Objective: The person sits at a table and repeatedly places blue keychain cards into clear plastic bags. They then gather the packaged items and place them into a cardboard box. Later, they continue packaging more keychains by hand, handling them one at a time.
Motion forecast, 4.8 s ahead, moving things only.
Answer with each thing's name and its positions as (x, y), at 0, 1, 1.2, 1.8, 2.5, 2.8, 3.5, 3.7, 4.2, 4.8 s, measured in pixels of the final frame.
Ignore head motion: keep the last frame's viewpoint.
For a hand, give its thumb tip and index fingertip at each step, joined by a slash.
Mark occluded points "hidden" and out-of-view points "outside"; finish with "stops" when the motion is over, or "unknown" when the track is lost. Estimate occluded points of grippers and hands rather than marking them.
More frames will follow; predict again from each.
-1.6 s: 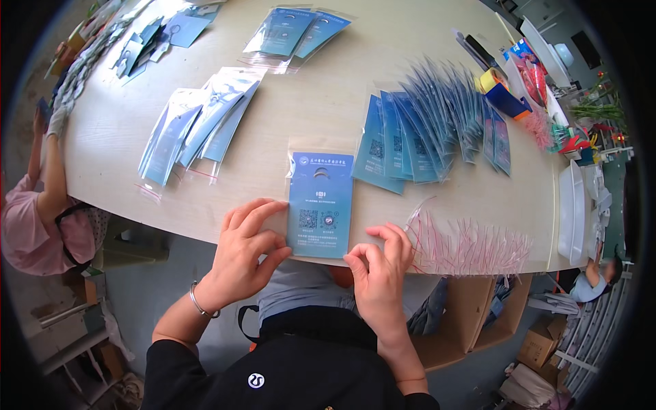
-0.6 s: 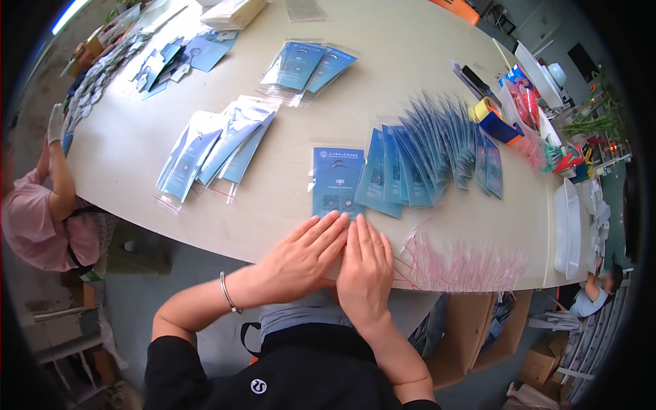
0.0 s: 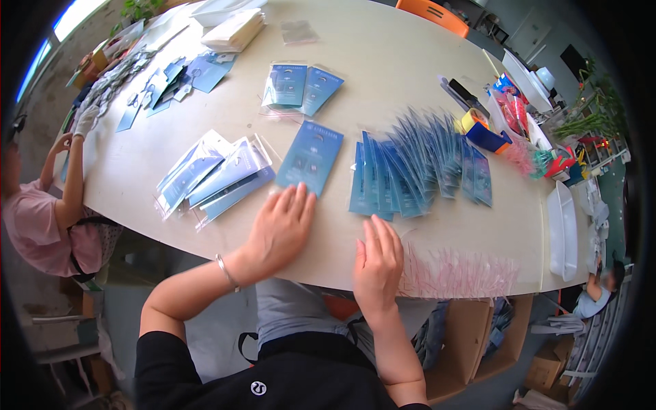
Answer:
blue keychain card in clear bag: (310, 159) (324, 209) (318, 210) (322, 211) (315, 213) (314, 216) (318, 233) stops
thin red-striped adhesive liner strip: hidden (323, 268) (323, 268) (355, 303) (507, 283) hidden hidden hidden hidden hidden
left hand: (300, 221)/(310, 193) (317, 257)/(330, 213) (313, 257)/(324, 213) (312, 258)/(327, 212) (305, 260)/(320, 214) (314, 265)/(325, 220) (287, 286)/(288, 272) (290, 283)/(284, 274) (290, 272)/(282, 268) (292, 269)/(284, 268)
right hand: (358, 243)/(369, 221) (323, 313)/(330, 310) (373, 293)/(383, 284) (355, 317)/(363, 315) (505, 300)/(506, 291) (513, 302)/(528, 290) (338, 291)/(338, 283) (336, 287)/(344, 282) (336, 277)/(348, 274) (341, 270)/(353, 271)

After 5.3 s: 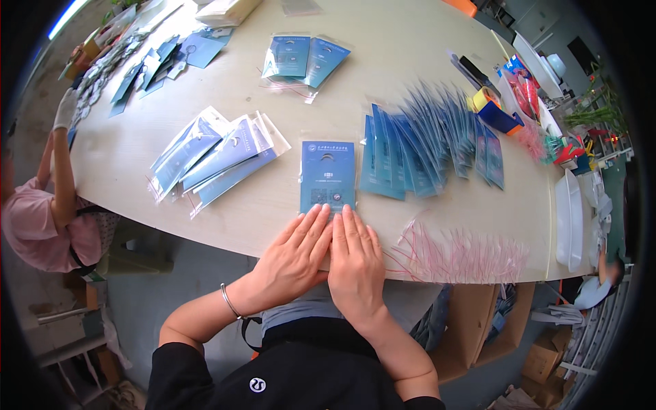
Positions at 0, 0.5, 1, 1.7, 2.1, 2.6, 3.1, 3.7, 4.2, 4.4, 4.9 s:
blue keychain card in clear bag: (328, 178) (369, 167) stops
blue keychain card in clear bag: (244, 166) (262, 151) (316, 193) (314, 192) (313, 192) (313, 200) (325, 211) (321, 217) (321, 216) (317, 215) (351, 173)
thin red-striped adhesive liner strip: hidden hidden (320, 255) (333, 259) (534, 268) (523, 257) hidden hidden hidden hidden hidden
left hand: (330, 270)/(333, 221) (242, 190)/(242, 185) (315, 234)/(317, 187) (318, 246)/(332, 206) (308, 243)/(327, 202) (313, 255)/(330, 215) (291, 283)/(300, 252) (285, 268)/(278, 257) (285, 261)/(278, 257) (285, 265)/(298, 249) (303, 245)/(303, 198)
right hand: (332, 246)/(342, 214) (363, 218)/(388, 191) (349, 251)/(351, 234) (344, 268)/(349, 267) (534, 275)/(531, 278) (510, 269)/(518, 260) (344, 277)/(341, 258) (342, 268)/(350, 267) (343, 264)/(352, 267) (344, 261)/(354, 263) (348, 232)/(376, 205)

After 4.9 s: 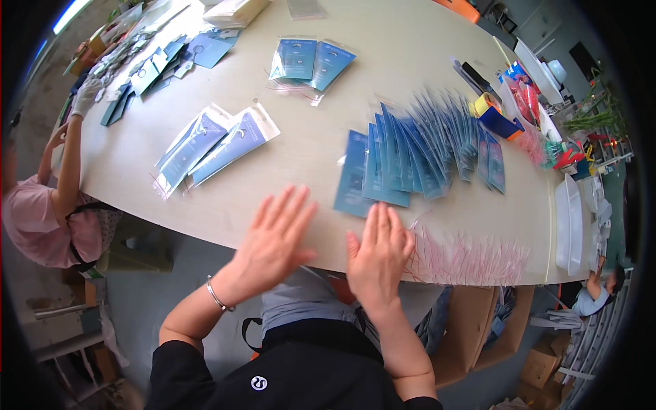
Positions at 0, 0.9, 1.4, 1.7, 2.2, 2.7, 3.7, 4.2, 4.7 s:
blue keychain card in clear bag: (354, 174) (374, 182) stops
blue keychain card in clear bag: (235, 141) (303, 186) (309, 191) (298, 186) (310, 193) (317, 215) (322, 216) (320, 215) (338, 189)
thin red-striped adhesive liner strip: hidden (314, 251) (323, 251) (423, 282) (536, 261) hidden hidden hidden hidden
left hand: (305, 245)/(307, 198) (317, 203)/(328, 167) (319, 244)/(337, 205) (305, 239)/(323, 198) (316, 252)/(335, 211) (299, 287)/(321, 240) (284, 259)/(278, 255) (284, 257)/(283, 244) (301, 262)/(302, 212)
right hand: (350, 233)/(378, 206) (329, 257)/(333, 241) (337, 253)/(343, 251) (427, 276)/(432, 278) (531, 273)/(535, 267) (346, 273)/(340, 259) (342, 263)/(352, 262) (341, 261)/(354, 261) (340, 246)/(354, 220)

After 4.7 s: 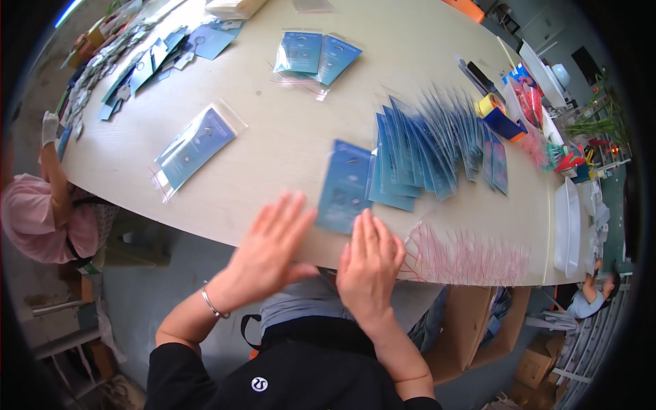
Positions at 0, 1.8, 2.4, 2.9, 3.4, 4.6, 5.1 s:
blue keychain card in clear bag: (345, 187) (374, 182) (374, 182) (374, 182) (374, 182) hidden hidden
blue keychain card in clear bag: (196, 149) (334, 187) (329, 204) (330, 214) (333, 213) (371, 171) (383, 162)
blue keychain card in clear bag: (337, 59) (337, 59) (337, 59) (337, 59) (337, 59) (337, 59) (326, 81)
blue keychain card in clear bag: (299, 53) (299, 53) (299, 53) (299, 53) (299, 53) (299, 53) (284, 72)
thin red-striped adhesive liner strip: (160, 186) (537, 276) hidden hidden hidden hidden hidden
left hand: (306, 259)/(310, 208) (317, 236)/(336, 197) (322, 264)/(334, 226) (294, 266)/(289, 256) (296, 256)/(287, 250) (298, 233)/(309, 192) (313, 123)/(319, 94)
right hand: (347, 244)/(361, 218) (524, 286)/(525, 287) (356, 268)/(344, 247) (347, 271)/(351, 262) (349, 264)/(358, 267) (356, 233)/(384, 205) (363, 220)/(382, 186)

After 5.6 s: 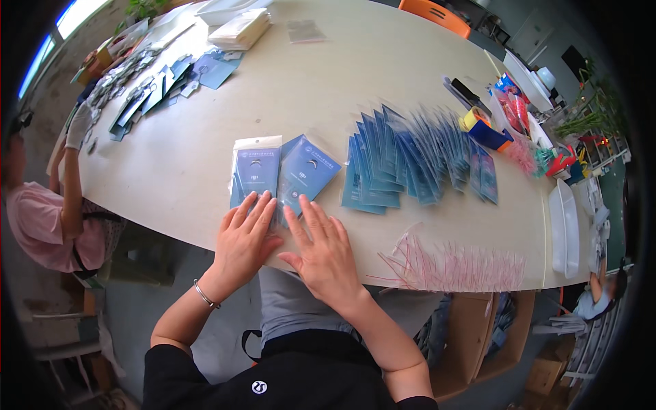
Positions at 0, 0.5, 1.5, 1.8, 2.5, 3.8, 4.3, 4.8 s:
blue keychain card in clear bag: (309, 174) (312, 201) (323, 211) (314, 222) (319, 229) (321, 217) (376, 181) (373, 185)
blue keychain card in clear bag: (286, 167) (283, 171) (283, 171) (283, 171) (283, 171) (283, 171) (319, 185) (311, 215)
blue keychain card in clear bag: (255, 178) (227, 171) stops
thin red-striped adhesive liner strip: hidden hidden (533, 278) (525, 262) hidden hidden hidden hidden
left hand: (275, 241)/(271, 198) (306, 263)/(328, 233) (305, 278)/(323, 246) (296, 278)/(307, 264) (291, 275)/(287, 267) (295, 275)/(307, 257) (313, 246)/(317, 205) (306, 253)/(328, 227)
right hand: (280, 253)/(289, 212) (332, 271)/(330, 248) (529, 285)/(530, 289) (520, 273)/(524, 266) (338, 277)/(348, 273) (331, 278)/(330, 257) (372, 223)/(394, 199) (340, 274)/(342, 259)

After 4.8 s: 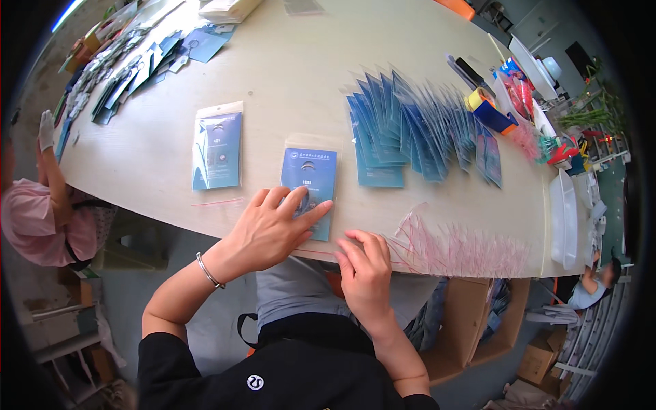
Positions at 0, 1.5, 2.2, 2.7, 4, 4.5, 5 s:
blue keychain card in clear bag: (308, 192) (301, 203) (304, 206) (306, 205) (367, 171) stops
blue keychain card in clear bag: (217, 148) (217, 148) (217, 148) (217, 148) (313, 199) (306, 191) (307, 193)
thin red-striped adhesive liner strip: (218, 202) (218, 202) (218, 202) (218, 202) (334, 257) (406, 286) (532, 262)
left hand: (303, 234)/(326, 205) (282, 255)/(304, 238) (274, 256)/(267, 248) (274, 246)/(266, 245) (309, 236)/(332, 212) (309, 242)/(327, 207) (310, 244)/(330, 210)
right hand: (339, 256)/(341, 240) (379, 274)/(376, 251) (327, 257)/(338, 255) (327, 252)/(341, 252) (354, 257)/(354, 247) (405, 289)/(412, 288) (529, 273)/(530, 273)

